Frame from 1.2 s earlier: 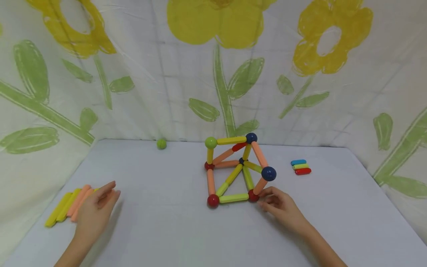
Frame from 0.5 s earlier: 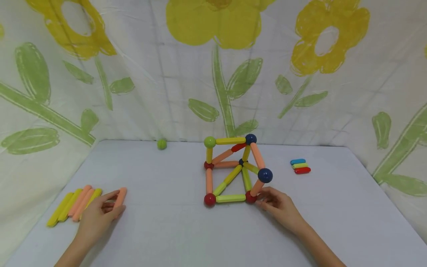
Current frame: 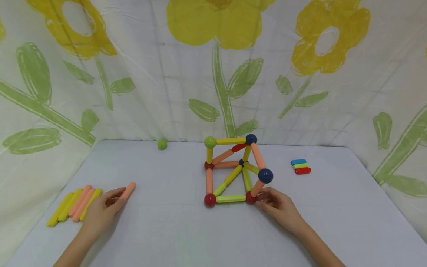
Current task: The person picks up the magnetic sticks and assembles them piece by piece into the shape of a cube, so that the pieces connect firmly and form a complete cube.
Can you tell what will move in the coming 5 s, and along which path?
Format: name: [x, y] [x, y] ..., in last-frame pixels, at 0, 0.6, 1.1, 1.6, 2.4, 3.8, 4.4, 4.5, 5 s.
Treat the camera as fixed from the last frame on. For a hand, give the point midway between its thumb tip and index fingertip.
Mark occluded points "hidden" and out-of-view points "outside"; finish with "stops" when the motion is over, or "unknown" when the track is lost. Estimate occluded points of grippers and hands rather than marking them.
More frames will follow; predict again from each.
long peach magnetic stick: [127, 193] [145, 165] [157, 156] [161, 155] [184, 171] [210, 190] stops
green magnetic ball: [162, 144] [162, 144] [163, 143] [168, 141] [173, 153] [210, 177] stops
left hand: [122, 192] [140, 164] [151, 155] [156, 153] [183, 170] [201, 187] [148, 180] [123, 180] [50, 204]

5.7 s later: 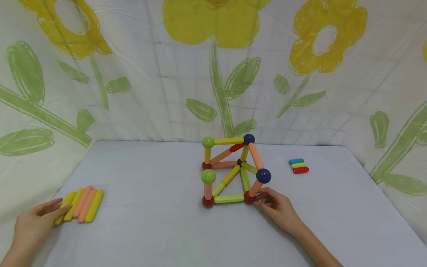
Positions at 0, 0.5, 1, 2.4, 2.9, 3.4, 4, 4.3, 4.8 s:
long yellow magnetic stick: [65, 208] [90, 188] [158, 173] [209, 159] stops
left hand: [60, 205] [92, 179] [153, 170] [204, 156] [198, 158] [162, 173] [82, 186] [71, 199] [74, 195]

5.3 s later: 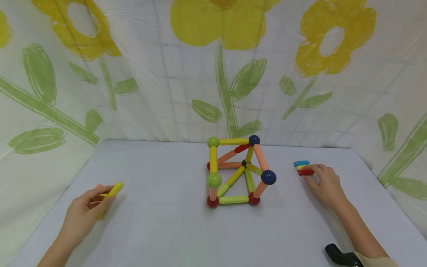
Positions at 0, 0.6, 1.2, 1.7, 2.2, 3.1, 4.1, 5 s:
long yellow magnetic stick: [111, 195] [150, 207] [193, 216] [213, 217] [221, 218] [220, 212] [204, 189] [205, 181]
short red magnetic stick: [306, 172] [305, 179] [280, 198] [263, 214] [249, 210] [246, 197] [196, 159] [197, 159]
left hand: [110, 194] [154, 205] [198, 215] [217, 217] [227, 219] [224, 212] [202, 185] [201, 178]
right hand: [302, 174] [298, 179] [273, 201] [252, 217] [238, 213] [247, 194] [263, 178] [261, 177]

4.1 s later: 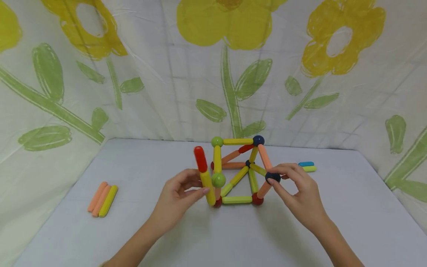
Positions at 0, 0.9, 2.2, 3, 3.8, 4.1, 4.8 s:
long yellow magnetic stick: [208, 188] [209, 181] [214, 173] hidden hidden hidden hidden
short red magnetic stick: [200, 159] [201, 159] [213, 156] [214, 156] hidden hidden hidden
left hand: [206, 184] [205, 177] [211, 153] [208, 171] [202, 188] [170, 180] [102, 189]
right hand: [267, 178] [265, 178] [265, 178] [272, 172] [255, 191] [255, 192] [252, 197]

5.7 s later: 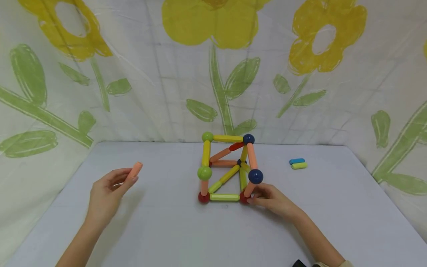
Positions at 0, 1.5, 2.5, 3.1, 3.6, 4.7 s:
long peach magnetic stick: [133, 174] [211, 160] [230, 173] stops
long peach magnetic stick: [95, 205] [95, 205] [95, 205] [95, 205] [95, 205] [108, 201]
left hand: [131, 174] [210, 164] [223, 175] [224, 176] [211, 170] [109, 198]
right hand: [244, 196] [245, 196] [245, 196] [245, 196] [245, 196] [287, 168]

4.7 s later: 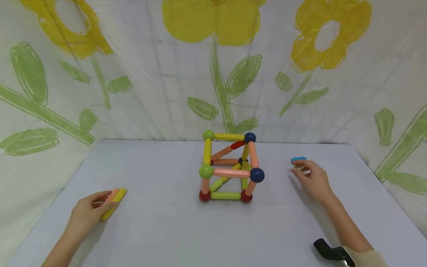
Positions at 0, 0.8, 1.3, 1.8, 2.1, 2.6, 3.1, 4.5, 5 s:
long peach magnetic stick: [109, 200] [124, 194] [161, 197] [192, 199] [200, 197] [205, 201] [210, 206] [193, 164] [207, 148]
long yellow magnetic stick: [115, 204] [128, 200] [123, 202] stops
short lime green magnetic stick: [300, 166] [302, 167] [287, 176] [278, 173] [277, 170] [262, 184] [242, 204] [189, 135] [209, 119]
left hand: [110, 196] [128, 191] [164, 195] [196, 199] [205, 198] [210, 201] [216, 205] [193, 159] [207, 141]
right hand: [289, 167] [295, 168] [281, 178] [271, 174] [269, 172] [256, 187] [235, 207] [251, 177] [252, 178]

